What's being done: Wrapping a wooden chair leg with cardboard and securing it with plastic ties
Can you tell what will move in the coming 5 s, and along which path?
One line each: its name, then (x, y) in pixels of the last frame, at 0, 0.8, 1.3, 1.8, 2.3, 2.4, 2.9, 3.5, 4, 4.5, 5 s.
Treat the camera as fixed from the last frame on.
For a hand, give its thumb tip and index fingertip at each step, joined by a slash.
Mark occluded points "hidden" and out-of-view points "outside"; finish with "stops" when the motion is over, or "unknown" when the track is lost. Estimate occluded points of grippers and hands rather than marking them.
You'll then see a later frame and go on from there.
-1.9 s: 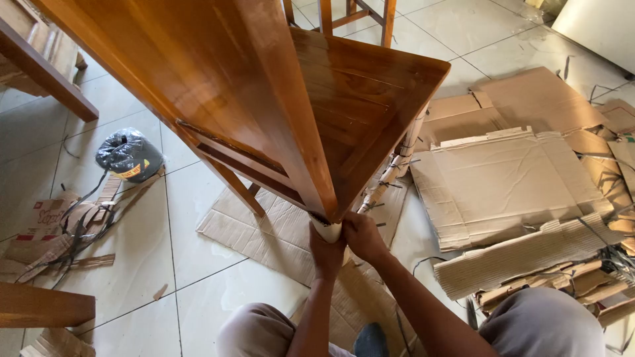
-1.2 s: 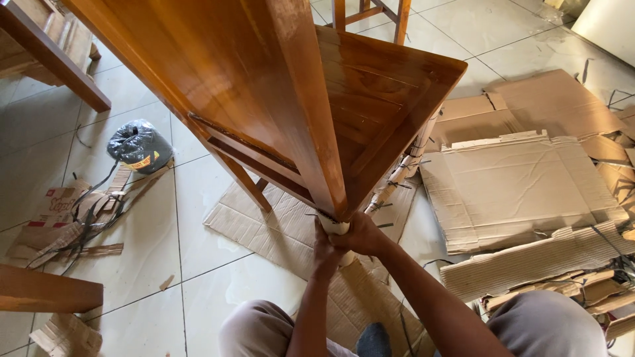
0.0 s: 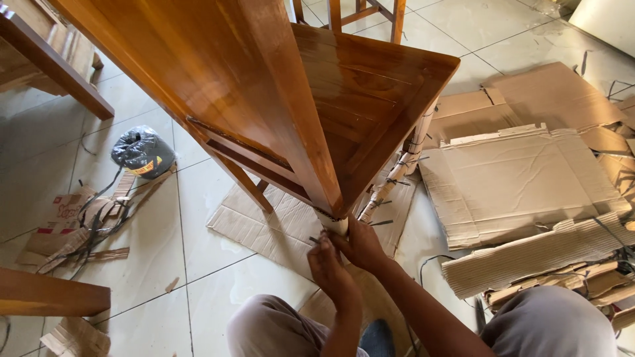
black plastic tie: (316, 239) (325, 234) (340, 234) (339, 236) (336, 242) (335, 243) (335, 248) (337, 247) (337, 239) (340, 232) (336, 232)
left hand: (325, 246)/(329, 241) (326, 242)/(331, 241) (332, 242)/(337, 241) (337, 242)/(341, 238) (344, 270)/(351, 269) (345, 271)/(352, 271) (344, 273)/(351, 270) (336, 263)/(346, 263) (324, 245)/(332, 249) (323, 236)/(333, 242) (310, 221)/(313, 224)
right hand: (331, 237)/(335, 222) (337, 236)/(348, 225) (354, 235)/(353, 229) (348, 243)/(349, 232) (347, 255)/(343, 248) (347, 256)/(344, 254) (343, 257)/(338, 258) (345, 260)/(343, 263) (364, 260)/(351, 253) (366, 235)/(360, 233) (367, 229)/(357, 224)

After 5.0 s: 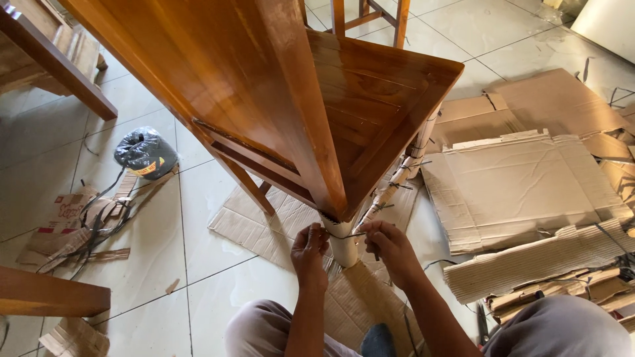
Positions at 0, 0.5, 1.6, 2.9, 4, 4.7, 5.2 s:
left hand: (315, 225)/(317, 228) (310, 235)/(317, 234) (332, 248)/(337, 247) (343, 256)/(346, 255) (332, 253)/(344, 245) (348, 255)/(344, 253) (322, 241)/(322, 240)
right hand: (373, 235)/(362, 229) (373, 237)/(362, 231) (355, 256)/(350, 250) (356, 256)/(348, 253) (356, 251)/(354, 249) (353, 252)/(358, 255) (367, 248)/(373, 251)

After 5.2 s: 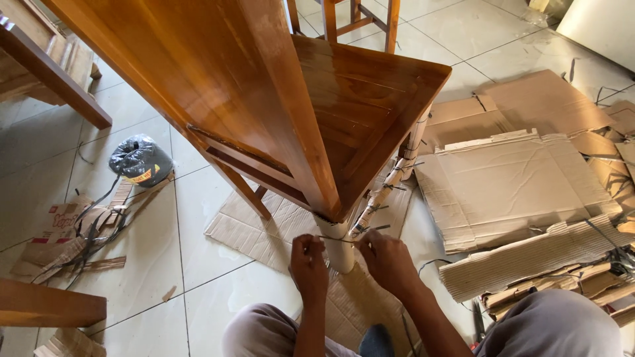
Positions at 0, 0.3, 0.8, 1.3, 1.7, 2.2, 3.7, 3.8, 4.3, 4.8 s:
left hand: (316, 241)/(316, 241) (310, 235)/(314, 236) (305, 241)/(308, 240) (303, 225)/(308, 223) (303, 220)/(303, 223) (304, 238)/(306, 240) (307, 233)/(307, 233) (305, 231)/(303, 231) (299, 236)/(302, 235) (329, 248)/(330, 244)
right hand: (360, 246)/(366, 249) (363, 239)/(370, 244) (365, 247)/(355, 251) (356, 228)/(349, 241) (359, 220)/(356, 236) (356, 213)/(350, 220) (350, 208)/(344, 219) (351, 219)/(348, 225) (340, 246)/(344, 244) (342, 246)/(346, 245)

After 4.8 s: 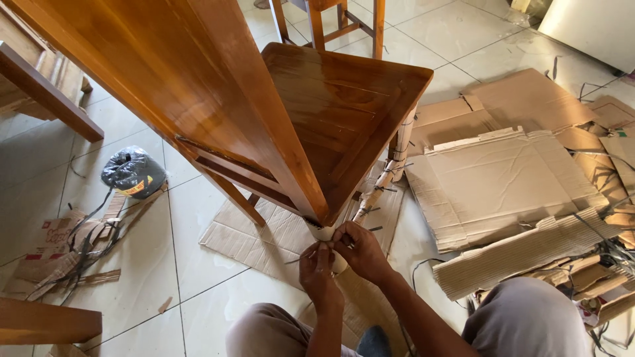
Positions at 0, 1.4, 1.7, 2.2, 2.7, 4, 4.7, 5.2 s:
left hand: (321, 248)/(322, 244) (327, 250)/(325, 243) (327, 247)/(319, 243) (325, 248)/(317, 245) (322, 253)/(321, 248) (305, 244)/(310, 243) (311, 244)/(313, 243) (306, 241)/(306, 240)
right hand: (333, 245)/(337, 244) (332, 262)/(327, 256) (335, 252)/(332, 246) (335, 253)/(332, 246) (335, 256)/(329, 248) (348, 250)/(346, 245) (346, 261)/(337, 254) (345, 261)/(338, 264)

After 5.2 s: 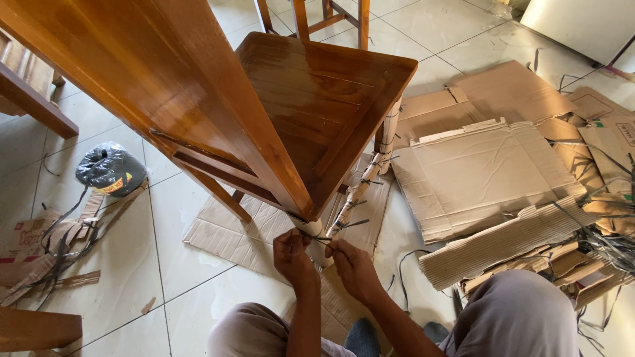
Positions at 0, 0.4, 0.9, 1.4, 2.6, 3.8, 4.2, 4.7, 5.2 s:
black plastic tie: (317, 238) (320, 239) (319, 239) (322, 241) (304, 241) stops
left hand: (296, 236)/(296, 235) (298, 237)/(300, 235) (299, 241)/(300, 239) (317, 243)/(310, 239) (379, 296)/(376, 296) (390, 294)/(393, 298) (420, 296)/(425, 302) (446, 311)/(443, 315) (458, 312)/(454, 319)
right hand: (336, 255)/(329, 258) (343, 255)/(334, 261) (341, 257)/(333, 262) (342, 261)/(333, 263) (393, 312)/(395, 307) (398, 319)/(401, 315) (416, 328)/(416, 329) (435, 339)/(433, 333) (451, 338)/(444, 339)

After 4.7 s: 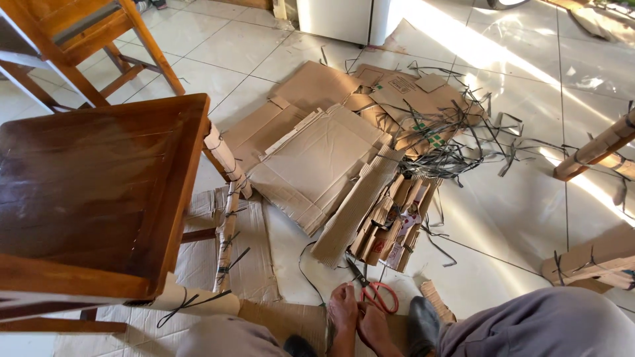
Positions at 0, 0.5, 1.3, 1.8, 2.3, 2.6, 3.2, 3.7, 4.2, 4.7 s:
bunch of folded cardboard strips: (397, 220) (397, 220) (397, 220) (397, 220) (391, 212) (391, 210) (390, 209) (389, 215) (385, 216) (387, 210)
left hand: (349, 285)/(350, 288) (359, 279)/(361, 286) (377, 278)/(379, 282) (386, 244)/(383, 242) (376, 238)/(375, 225) (374, 240)/(375, 222) (382, 236)/(375, 222) (374, 245)/(366, 229) stops
right hand: (356, 312)/(354, 308) (364, 303)/(362, 307) (375, 305)/(370, 293) (401, 265)/(397, 261) (408, 227)/(403, 227) (400, 219)/(396, 214) (399, 184)/(398, 179) (397, 187)/(393, 185) (387, 185)/(382, 170) (389, 172)/(389, 173)

